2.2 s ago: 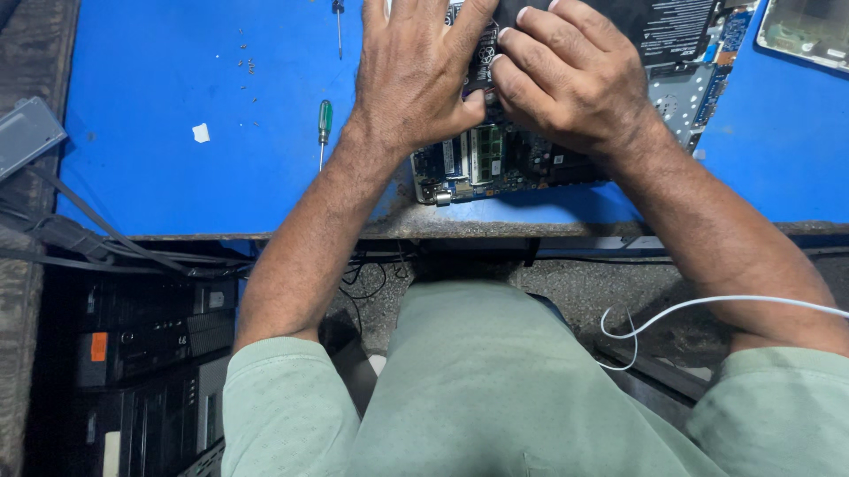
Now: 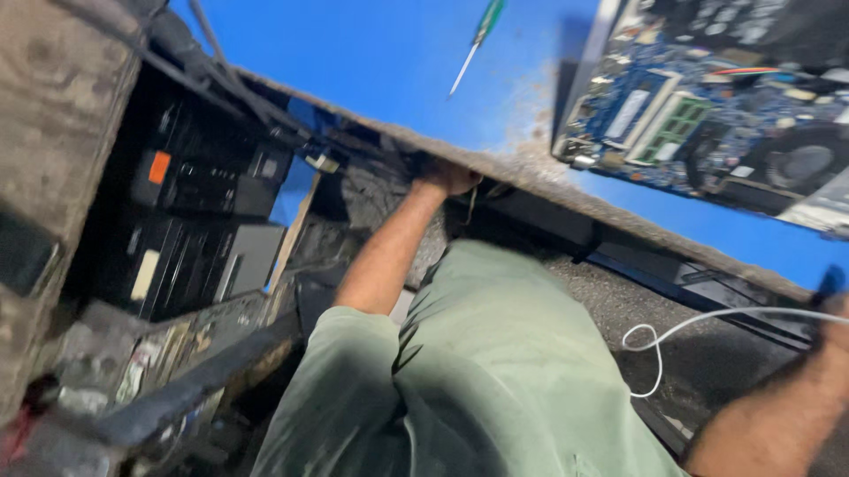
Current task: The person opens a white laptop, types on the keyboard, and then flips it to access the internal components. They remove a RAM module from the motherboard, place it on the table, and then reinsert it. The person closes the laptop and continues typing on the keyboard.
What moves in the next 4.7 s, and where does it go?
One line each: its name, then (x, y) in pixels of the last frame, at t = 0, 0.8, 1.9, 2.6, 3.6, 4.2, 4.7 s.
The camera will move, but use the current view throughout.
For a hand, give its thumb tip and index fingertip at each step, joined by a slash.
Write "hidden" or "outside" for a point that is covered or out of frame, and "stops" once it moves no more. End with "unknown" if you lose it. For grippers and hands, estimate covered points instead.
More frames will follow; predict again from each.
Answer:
white laptop: (723, 86) (723, 86) (723, 86) (723, 86) (723, 86) (723, 86) (746, 74)
black charger cable: hidden (469, 219) (585, 321) (680, 328) (636, 270) (573, 160) (595, 163)
left hand: (479, 173)/(475, 149) (460, 241)/(458, 210) (515, 319)/(518, 278) (615, 348)/(626, 301) (573, 233)/(566, 211) (530, 144)/(523, 126) (539, 148)/(531, 130)
right hand: (833, 279)/(830, 296) outside outside (637, 322)/(630, 310) (720, 280)/(745, 246) outside outside

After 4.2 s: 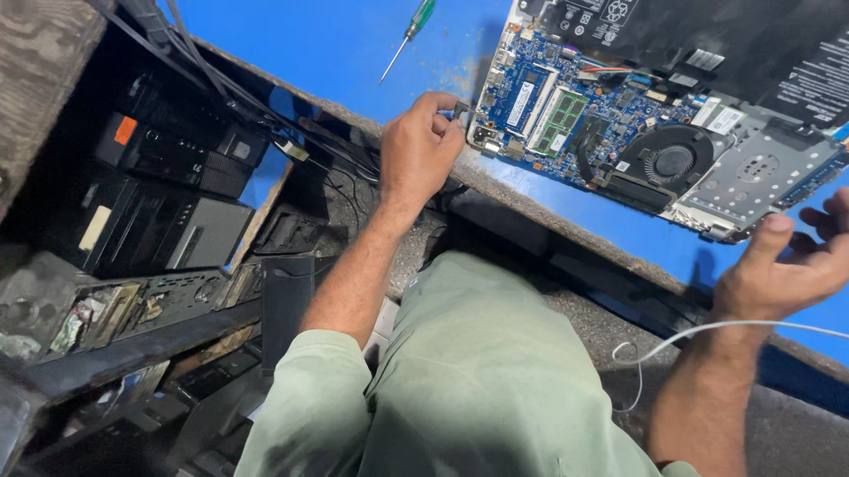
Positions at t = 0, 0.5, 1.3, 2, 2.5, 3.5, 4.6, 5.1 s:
white laptop: (677, 86) (673, 93) (687, 116) (669, 134) (637, 167) (587, 236) (582, 260) (579, 267)
black charger cable: (455, 117) (466, 116) (496, 156) (496, 156) (496, 156) hidden hidden hidden
left hand: (458, 125)/(453, 107) (463, 126)/(457, 109) (486, 86)/(476, 47) (525, 7)/(555, 11) (435, 115)/(491, 100) (372, 258)/(435, 231) (354, 324)/(448, 254) (484, 281)/(565, 207)
right hand: (771, 218)/(840, 195) (757, 212)/(814, 167) (834, 236)/(837, 179) outside outside/(821, 251) outside/(808, 220) outside outside

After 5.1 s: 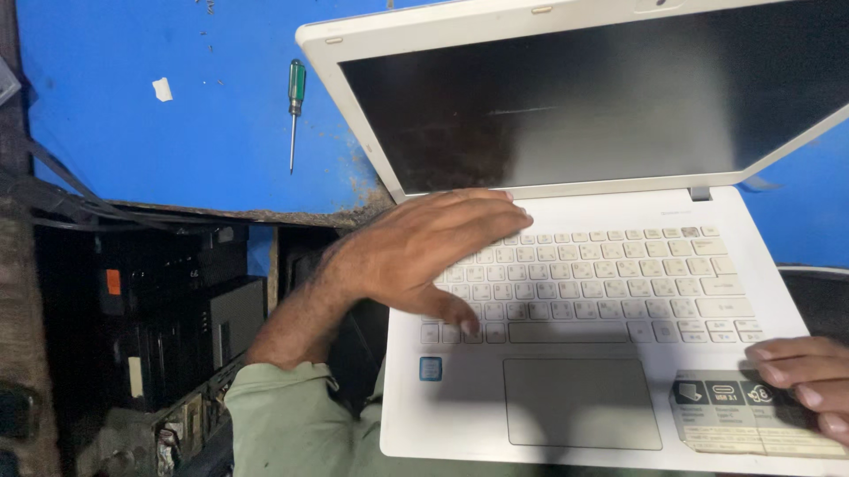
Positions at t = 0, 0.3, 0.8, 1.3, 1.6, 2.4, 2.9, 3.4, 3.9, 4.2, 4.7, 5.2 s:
left hand: (470, 339)/(518, 218) (472, 332)/(520, 214) (467, 334)/(505, 216) (471, 362)/(524, 212) (466, 368)/(516, 214) (447, 330)/(508, 215) (451, 327)/(511, 216) (444, 324)/(512, 219) (448, 335)/(518, 227) (446, 324)/(521, 214) (458, 320)/(523, 206) (461, 341)/(526, 209)
right hand: (823, 413)/(810, 398) (827, 413)/(807, 394) (810, 417)/(807, 391) (812, 412)/(801, 390) (813, 413)/(796, 390) (766, 456)/(820, 404) (779, 431)/(804, 389) (737, 443)/(831, 398) (799, 416)/(801, 379) (848, 403)/(825, 382) (828, 426)/outside (784, 433)/(817, 428)

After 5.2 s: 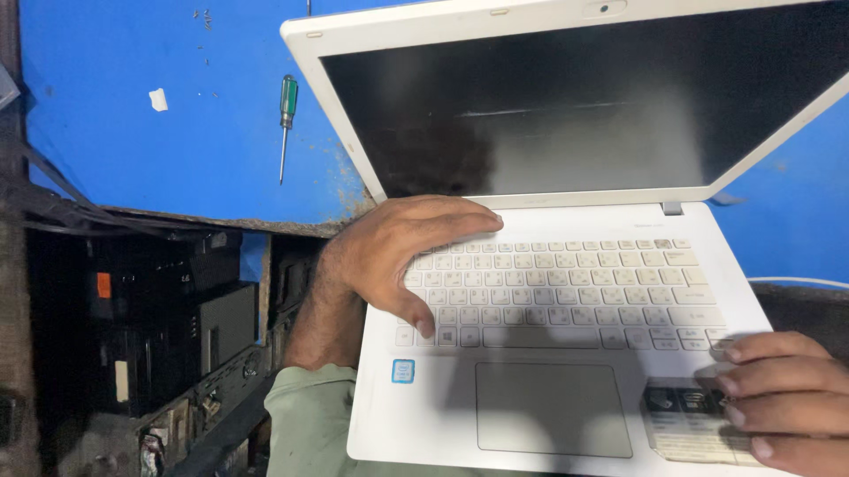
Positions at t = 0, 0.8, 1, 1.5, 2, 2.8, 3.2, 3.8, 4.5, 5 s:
right hand: (735, 442)/(763, 437) (738, 446)/(774, 440) (743, 443)/(776, 439) (743, 450)/(773, 441) (739, 448)/(770, 439) (737, 444)/(766, 436) (737, 444)/(766, 435) (734, 444)/(766, 434) (765, 460)/(755, 430) outside

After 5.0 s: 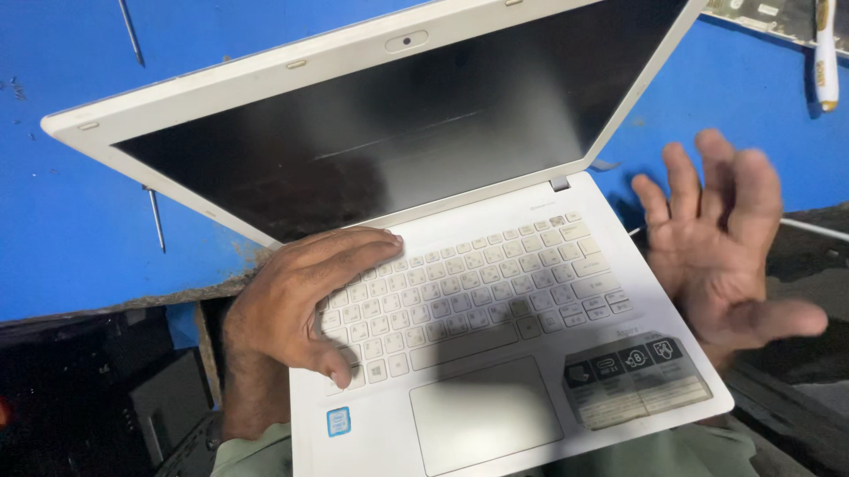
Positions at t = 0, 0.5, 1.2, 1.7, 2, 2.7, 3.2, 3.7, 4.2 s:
white laptop: (438, 228) (441, 231) (457, 246) stops
left hand: (337, 392)/(383, 250) (336, 392)/(384, 251) (356, 405)/(394, 259) (321, 288)/(331, 283) (324, 288)/(331, 280) (316, 292)/(335, 271) (321, 290)/(336, 269) (380, 380)/(384, 251) (381, 382)/(384, 252)
right hand: (808, 329)/(742, 180) (705, 137)/(768, 108) (623, 184)/(629, 157) (614, 188)/(624, 166) (614, 188)/(624, 174) (616, 186)/(625, 166) stops

